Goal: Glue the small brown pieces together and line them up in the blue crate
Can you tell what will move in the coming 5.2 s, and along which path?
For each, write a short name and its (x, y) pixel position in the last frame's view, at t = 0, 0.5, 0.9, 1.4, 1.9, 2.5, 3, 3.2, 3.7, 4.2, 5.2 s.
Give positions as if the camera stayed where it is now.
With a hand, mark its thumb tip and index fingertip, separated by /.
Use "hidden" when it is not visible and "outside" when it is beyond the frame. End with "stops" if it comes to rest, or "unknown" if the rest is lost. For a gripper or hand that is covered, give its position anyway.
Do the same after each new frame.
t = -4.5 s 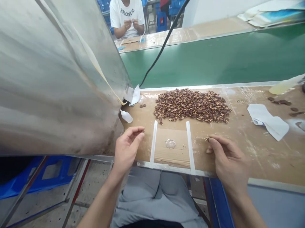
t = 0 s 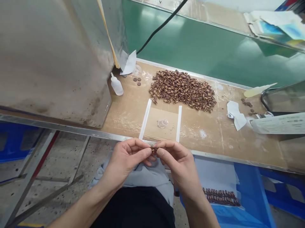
small brown and gold figurine: (155, 151) (167, 141) (172, 130) (166, 123) (161, 123) (163, 121) (162, 122) (162, 122) (167, 123) (166, 125) (166, 126)
small round brown base disc: (152, 151) (151, 156) (143, 144) (137, 129) stops
left hand: (156, 149)/(151, 152) (148, 152)/(150, 149) (142, 144)/(146, 139) (136, 128)/(138, 125) stops
right hand: (158, 149)/(157, 148) (170, 141)/(170, 140) (176, 132)/(173, 132) (170, 123)/(167, 122) (166, 122)/(161, 122) (167, 121)/(165, 120) (166, 121)/(164, 121) (166, 121)/(164, 121) (171, 122)/(168, 123) (171, 124)/(167, 124) (170, 125)/(168, 126)

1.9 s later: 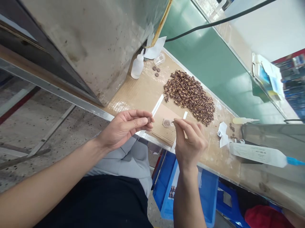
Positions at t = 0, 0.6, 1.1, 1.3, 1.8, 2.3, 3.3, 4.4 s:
small brown and gold figurine: (173, 122) (174, 121) (173, 121) (173, 120) (179, 124) (177, 125) (176, 126) (186, 134)
small round brown base disc: (149, 120) (149, 120) (150, 120) (149, 120) (150, 120) (150, 120) (150, 120) (153, 127)
left hand: (150, 120)/(152, 117) (151, 120)/(153, 117) (151, 120)/(153, 117) (151, 120)/(153, 117) (151, 120)/(153, 117) (152, 120)/(153, 117) (152, 120)/(153, 117) (155, 126)/(154, 124)
right hand: (179, 122)/(173, 121) (180, 121)/(178, 120) (178, 122)/(175, 120) (178, 121)/(175, 121) (183, 124)/(180, 124) (182, 125)/(178, 125) (181, 127)/(177, 126) (187, 137)/(188, 135)

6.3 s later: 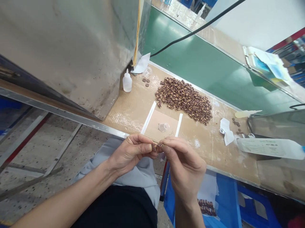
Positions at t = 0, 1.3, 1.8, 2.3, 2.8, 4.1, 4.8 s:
small brown and gold figurine: (160, 146) (161, 147) (161, 146) (161, 141) (164, 133) (163, 134) (165, 131)
small round brown base disc: (154, 148) (156, 147) (157, 147) (159, 140) (162, 133) (162, 133) (164, 130)
left hand: (154, 147)/(152, 145) (158, 146)/(153, 143) (160, 145)/(155, 145) (163, 140)/(156, 139) (162, 136)/(161, 132) (161, 136)/(161, 131) (160, 139)/(163, 131)
right hand: (164, 146)/(163, 145) (166, 147)/(164, 148) (164, 148)/(164, 148) (165, 144)/(163, 143) (168, 138)/(167, 136) (166, 139)/(166, 136) (168, 136)/(167, 134)

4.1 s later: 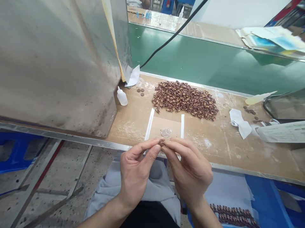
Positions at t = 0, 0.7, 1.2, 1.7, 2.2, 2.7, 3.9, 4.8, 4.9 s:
small brown and gold figurine: (162, 142) (163, 139) (159, 138) (156, 138) (160, 143) (165, 162) (167, 178) (173, 174) (192, 163)
small round brown base disc: (161, 142) (162, 138) (159, 136) (155, 137) (159, 142) (166, 156) (167, 171) (173, 168) (193, 159)
left hand: (160, 145)/(160, 139) (160, 149)/(162, 139) (157, 149)/(157, 137) (152, 149)/(153, 138) (157, 145)/(159, 141) (164, 156)/(164, 155) (164, 171)/(166, 176) (167, 168)/(171, 171) (169, 167)/(172, 166)
right hand: (167, 147)/(164, 145) (168, 144)/(165, 143) (165, 142)/(160, 141) (161, 140)/(157, 141) (166, 149)/(162, 143) (173, 159)/(170, 155) (170, 171)/(173, 179) (176, 166)/(178, 175) (193, 158)/(194, 165)

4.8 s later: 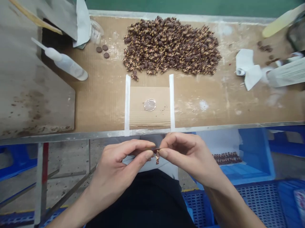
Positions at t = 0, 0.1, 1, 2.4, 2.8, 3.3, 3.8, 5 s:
small brown and gold figurine: (157, 157) (181, 137) (200, 113) (205, 116) (184, 162) (185, 160) (187, 162) (196, 163)
small round brown base disc: (157, 149) (182, 132) (201, 111) (203, 115) (179, 161) (179, 159) (185, 160) hidden
left hand: (150, 150)/(155, 153) (153, 149)/(157, 147) (152, 155)/(155, 153) (154, 153)/(157, 152) (176, 167)/(176, 152) (174, 161)/(179, 158) (184, 153)/(182, 164) (192, 160)/(186, 169)
right hand: (159, 148)/(164, 155) (183, 131)/(183, 138) (206, 113)/(202, 114) (211, 118)/(204, 117) (187, 162)/(186, 165) (191, 161)/(190, 164) (200, 159)/(190, 159) (212, 159)/(193, 159)

